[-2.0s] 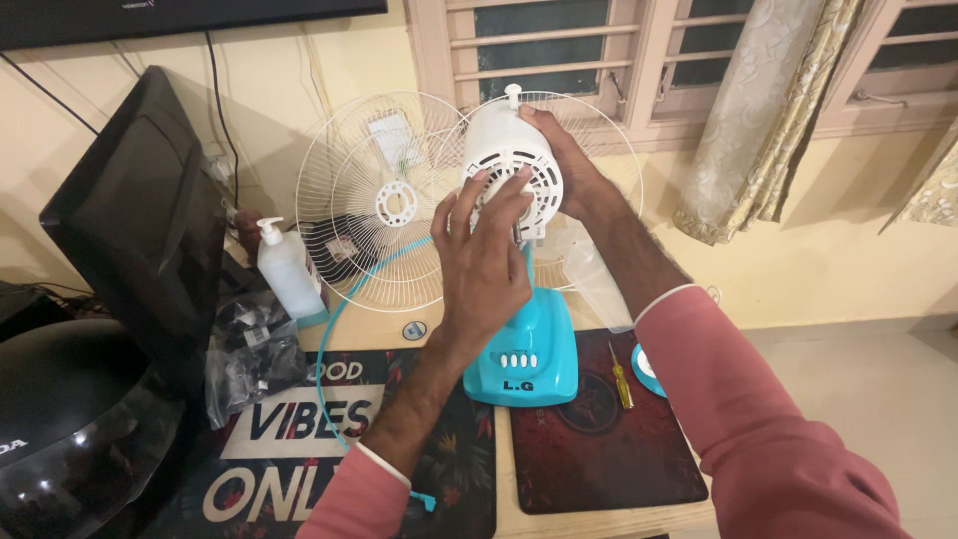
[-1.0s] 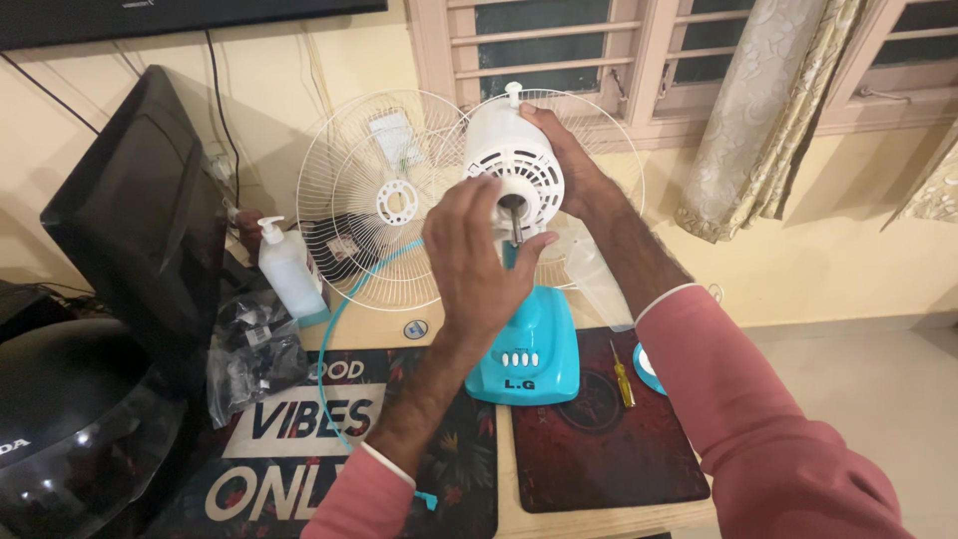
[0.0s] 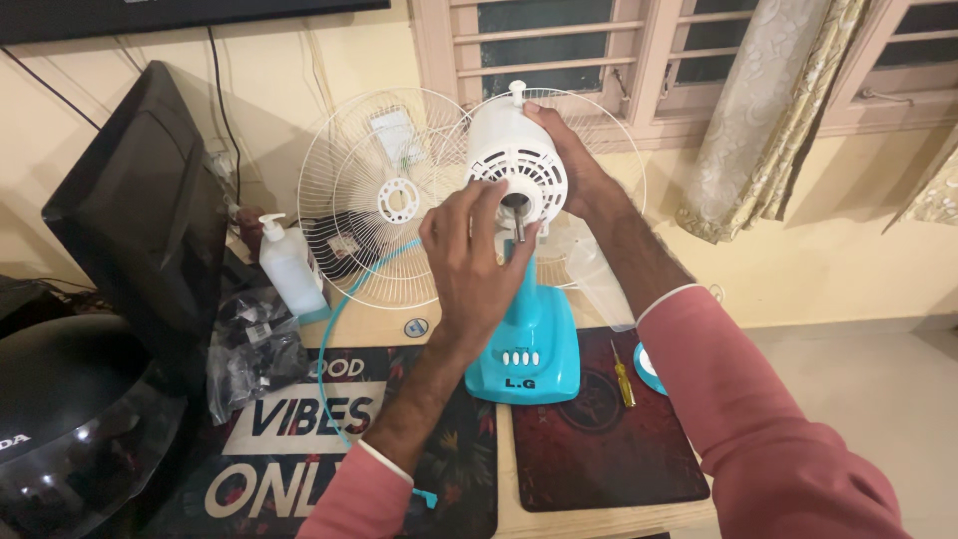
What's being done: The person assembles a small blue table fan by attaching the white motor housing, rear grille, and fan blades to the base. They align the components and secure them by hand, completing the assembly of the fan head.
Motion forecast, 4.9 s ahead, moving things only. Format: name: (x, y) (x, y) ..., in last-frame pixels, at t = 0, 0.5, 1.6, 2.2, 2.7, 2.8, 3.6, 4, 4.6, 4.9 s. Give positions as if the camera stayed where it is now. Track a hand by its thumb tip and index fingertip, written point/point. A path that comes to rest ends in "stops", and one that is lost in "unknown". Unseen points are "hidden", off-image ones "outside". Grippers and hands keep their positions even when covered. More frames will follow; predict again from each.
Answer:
left hand: (533, 228)/(499, 185) (545, 230)/(494, 183) (519, 233)/(519, 186) (513, 232)/(505, 183) (526, 231)/(499, 183) (521, 235)/(511, 186) (535, 234)/(511, 183) (526, 230)/(505, 178) (527, 232)/(515, 182) (548, 230)/(503, 181)

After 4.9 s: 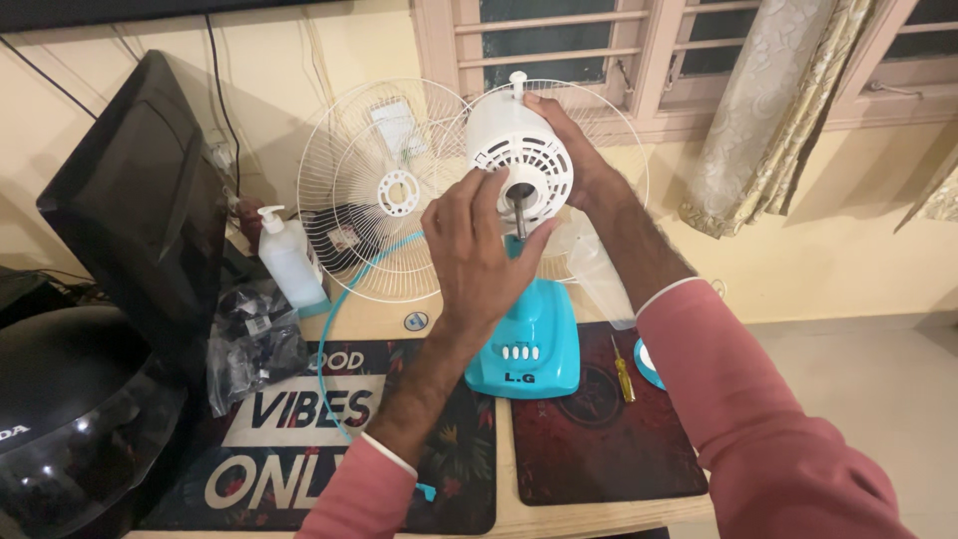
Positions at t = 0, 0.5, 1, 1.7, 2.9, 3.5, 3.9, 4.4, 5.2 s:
left hand: (549, 223)/(504, 174) (524, 227)/(513, 173) (514, 224)/(503, 176) (523, 218)/(518, 166) (540, 220)/(501, 173) (548, 221)/(498, 174) (505, 219)/(515, 166) (521, 218)/(500, 171) (542, 222)/(493, 178)

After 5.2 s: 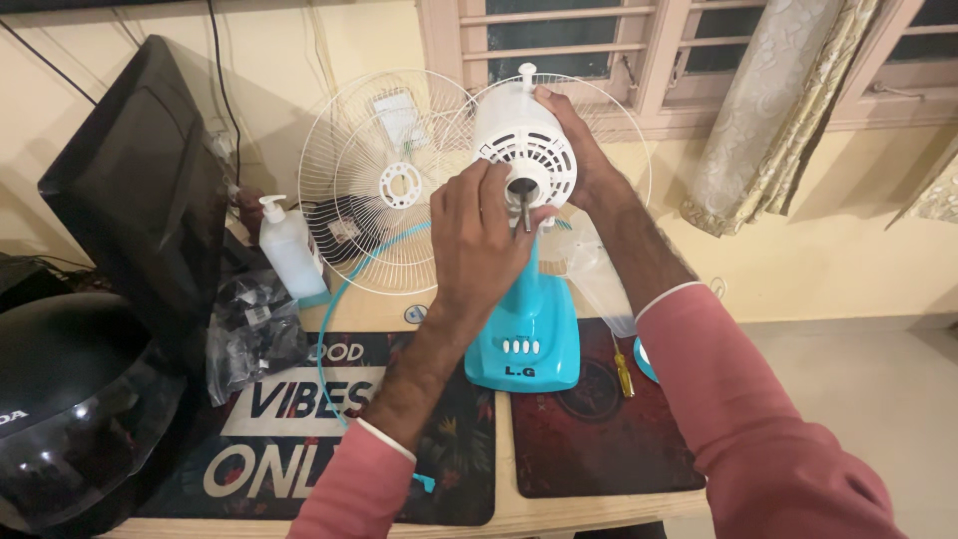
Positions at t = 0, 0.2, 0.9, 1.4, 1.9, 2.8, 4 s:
left hand: (551, 212)/(503, 165) (535, 209)/(513, 161) (559, 207)/(506, 161) (533, 210)/(524, 161) (524, 214)/(525, 163) (523, 214)/(547, 163) (530, 213)/(534, 163)

